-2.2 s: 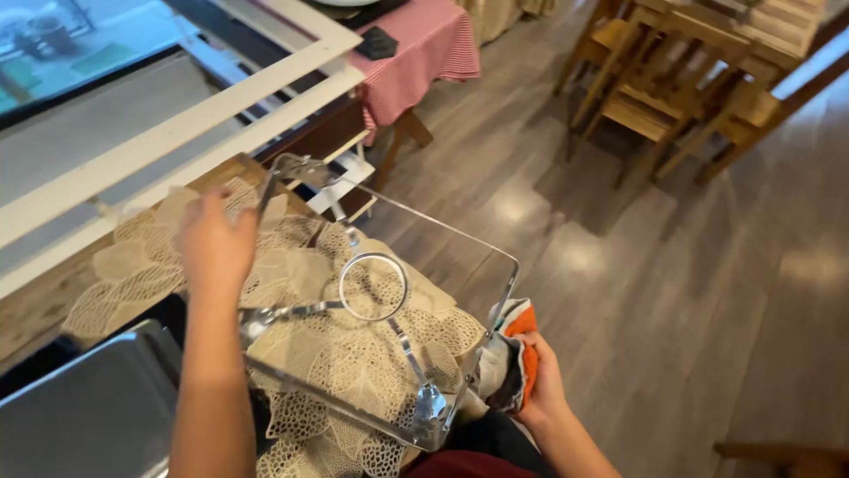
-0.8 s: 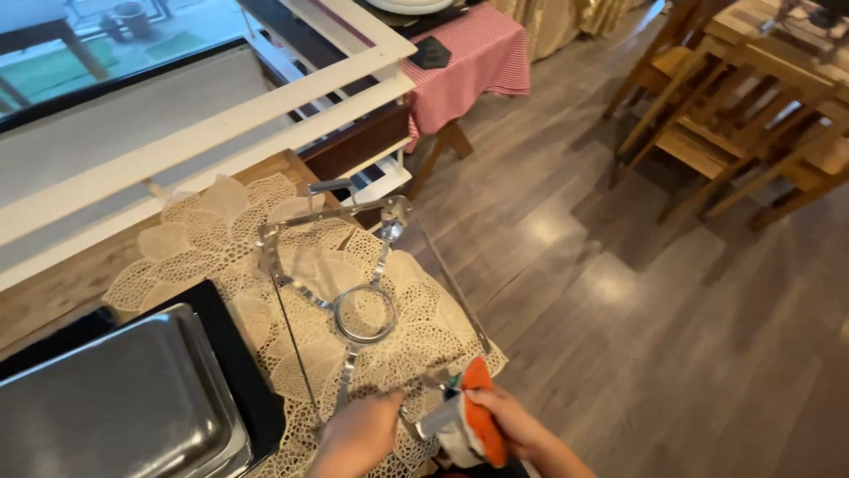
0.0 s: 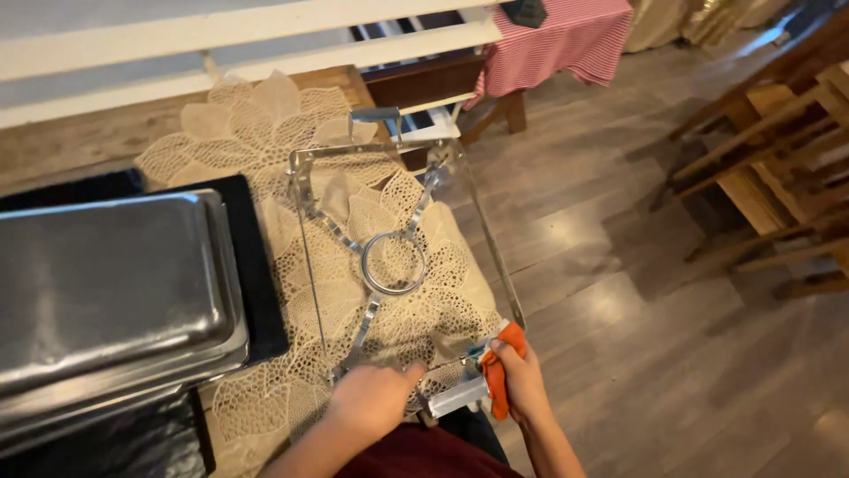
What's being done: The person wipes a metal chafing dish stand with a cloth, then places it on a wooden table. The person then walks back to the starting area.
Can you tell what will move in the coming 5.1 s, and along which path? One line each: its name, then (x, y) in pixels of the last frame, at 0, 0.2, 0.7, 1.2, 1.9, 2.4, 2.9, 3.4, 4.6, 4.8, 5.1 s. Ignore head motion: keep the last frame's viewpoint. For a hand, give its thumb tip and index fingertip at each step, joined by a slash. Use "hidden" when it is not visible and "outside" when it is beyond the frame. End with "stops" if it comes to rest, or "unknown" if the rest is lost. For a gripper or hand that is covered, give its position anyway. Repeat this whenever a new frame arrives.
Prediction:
metal chafing dish stand: (395, 266) (384, 258) (349, 252) (342, 254) (343, 249) (337, 252) (327, 255) (339, 218) (613, 448) (636, 461) (641, 458)
orange, teal and white cloth: (499, 368) (497, 357) (496, 365) (408, 346) (421, 350) (409, 348) (465, 271) (460, 273) outside outside outside
left hand: (395, 392)/(411, 375) (386, 400)/(408, 372) (373, 380)/(381, 345) (360, 375)/(372, 364) (349, 378)/(365, 364) (345, 384)/(354, 363) (332, 379)/(324, 370) (331, 372)/(328, 364) (618, 429)/(614, 453) (633, 474)/outside (621, 444)/(609, 465)
right hand: (496, 343)/(490, 340) (495, 332)/(493, 324) (493, 342)/(482, 333) (407, 370)/(413, 350) (443, 380)/(413, 334) (418, 348)/(411, 332) (461, 278)/(454, 272) (477, 296)/(467, 275) outside outside outside

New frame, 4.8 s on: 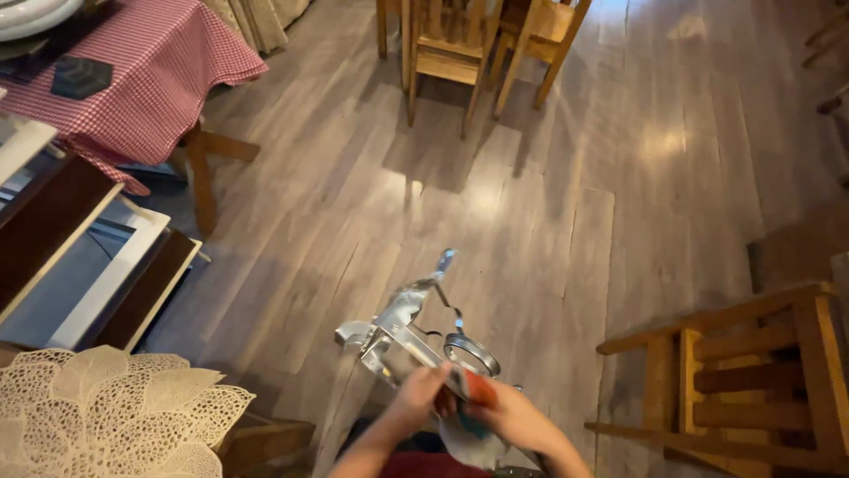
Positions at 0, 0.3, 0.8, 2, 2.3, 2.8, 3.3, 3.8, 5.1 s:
metal chafing dish stand: (431, 356) (435, 348) (419, 284) (460, 147) (491, 117) (513, 127) (520, 126) (525, 122) (492, 138)
orange, teal and white cloth: (472, 414) (466, 389) (486, 313) (493, 133) (507, 133) (517, 131) (518, 133) (538, 130) (535, 150)
left hand: (441, 365)/(452, 392) (424, 349)/(433, 371) (389, 274)/(397, 297) (467, 154)/(454, 167) (501, 112)/(485, 123) (511, 117)/(502, 129) (523, 113)/(522, 116) (535, 109)/(534, 113) (483, 134)/(486, 140)
right hand: (467, 411)/(460, 387) (458, 388)/(446, 363) (478, 312)/(474, 306) (495, 141)/(490, 128) (508, 135)/(502, 125) (514, 129)/(517, 132) (515, 127)/(512, 133) (538, 123)/(531, 126) (525, 153)/(528, 146)

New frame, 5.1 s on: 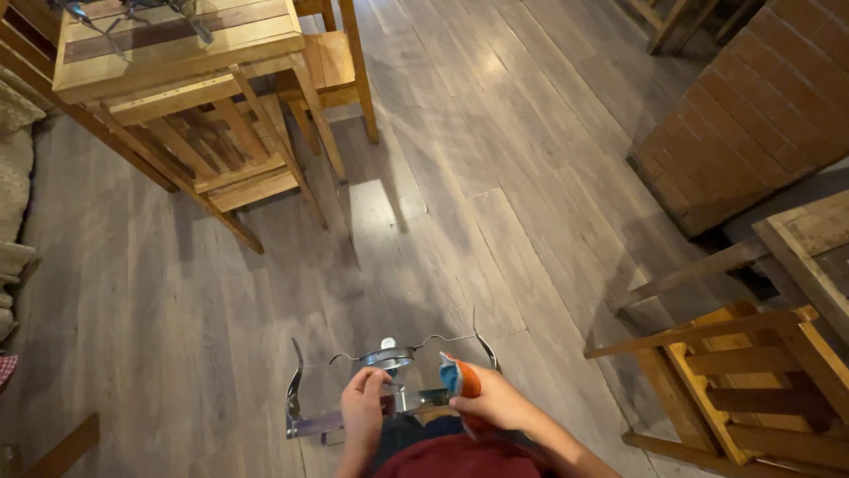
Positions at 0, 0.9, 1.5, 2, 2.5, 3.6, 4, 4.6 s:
metal chafing dish stand: (394, 389) (409, 376) (433, 356) (434, 365) (433, 371) (435, 384) (434, 368) (416, 376)
orange, teal and white cloth: (460, 385) (454, 381) (441, 369) (459, 367) (458, 371) (459, 376) (458, 366) (453, 373)
left hand: (376, 373)/(386, 382) (371, 345)/(368, 339) (424, 361)/(439, 355) (444, 384)/(448, 365) (446, 383)/(447, 376) (442, 387)/(448, 375) (438, 379)/(448, 370) (440, 384)/(428, 373)
right hand: (452, 404)/(447, 380) (443, 402)/(456, 392) (442, 395)/(434, 367) (448, 398)/(442, 380) (450, 396)/(445, 383) (449, 400)/(448, 385) (450, 389)/(448, 370) (442, 398)/(444, 397)

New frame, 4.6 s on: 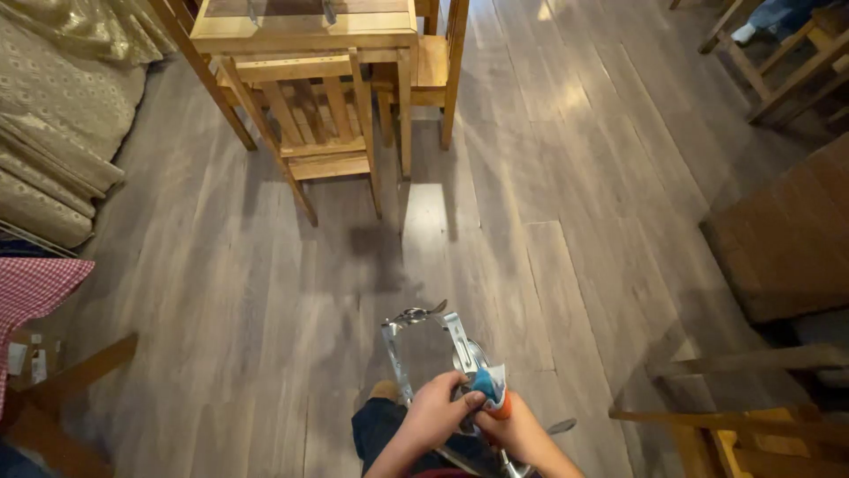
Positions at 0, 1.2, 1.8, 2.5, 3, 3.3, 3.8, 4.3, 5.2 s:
metal chafing dish stand: (454, 382) (426, 331) (507, 362) (508, 366) (486, 377) (482, 387) (467, 380) (478, 375) (418, 359)
orange, teal and white cloth: (490, 390) (554, 326) (519, 357) (523, 383) (527, 372) (518, 391) (494, 404) (491, 398) (450, 359)
left hand: (479, 397)/(468, 383) (462, 331)/(454, 337) (511, 353)/(490, 353) (512, 346)/(495, 352) (513, 392)/(499, 384) (499, 394)/(486, 389) (492, 405)/(483, 392) (487, 396)/(476, 388) (434, 381)/(422, 374)
right hand: (474, 412)/(475, 411) (534, 357)/(528, 352) (535, 321)/(498, 326) (516, 372)/(506, 361) (515, 374)/(511, 372) (541, 394)/(502, 383) (480, 405)/(472, 394) (484, 398)/(472, 391) (442, 364)/(432, 358)

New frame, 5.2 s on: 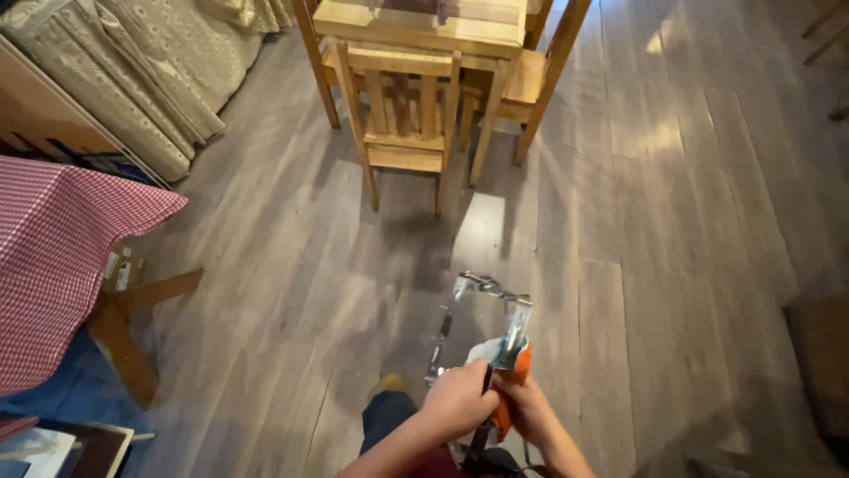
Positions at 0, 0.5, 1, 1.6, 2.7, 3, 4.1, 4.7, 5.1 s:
metal chafing dish stand: (478, 365) (432, 330) (403, 315) (393, 268) (467, 204) (483, 200) (502, 177) (508, 189) (472, 154)
orange, teal and white cloth: (507, 374) (452, 358) (432, 343) (429, 261) (494, 190) (488, 205) (507, 242) (467, 224) (491, 226)
left hand: (494, 390)/(481, 380) (433, 346)/(428, 336) (401, 324)/(397, 317) (399, 274)/(393, 271) (462, 202)/(464, 212) (478, 190)/(481, 199) (509, 164)/(517, 165) (492, 181)/(501, 186) (495, 158)/(496, 150)
right hand: (498, 377)/(488, 369) (438, 365)/(429, 354) (419, 357)/(415, 347) (434, 266)/(423, 269) (499, 174)/(497, 177) (486, 197)/(489, 196) (494, 235)/(496, 232) (471, 220)/(454, 227) (477, 225)/(477, 221)

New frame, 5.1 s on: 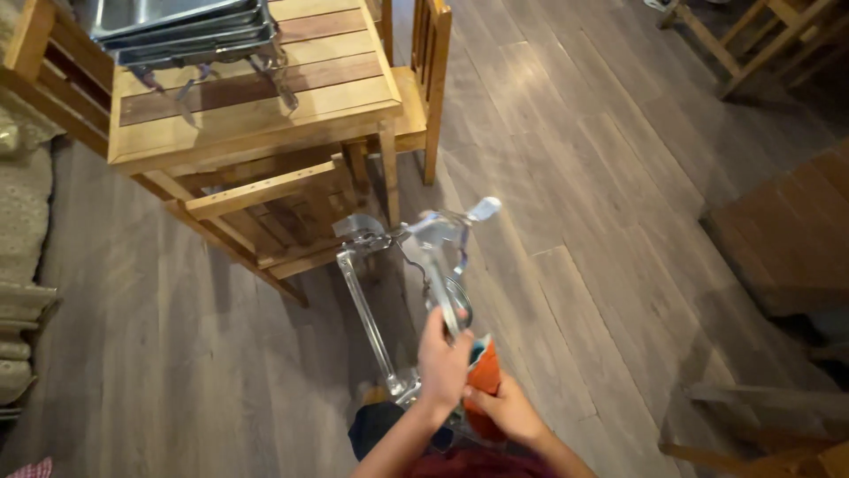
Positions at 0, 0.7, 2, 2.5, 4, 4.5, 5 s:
metal chafing dish stand: (418, 308) (450, 312) (476, 341) (448, 334) (459, 360) (436, 364) (424, 354)
orange, teal and white cloth: (482, 382) (482, 374) (531, 382) (513, 376) (521, 384) (528, 363) (465, 384)
left hand: (462, 328)/(457, 312) (369, 274)/(370, 264) (388, 313)/(401, 324) (348, 309)/(359, 330) (395, 362)/(389, 385) (381, 372)/(377, 399) (386, 375)/(388, 396)
right hand: (466, 391)/(460, 378) (477, 398)/(473, 382) (514, 402)/(517, 390) (505, 401)/(498, 384) (537, 397)/(515, 398) (515, 374)/(510, 358) (465, 404)/(461, 374)

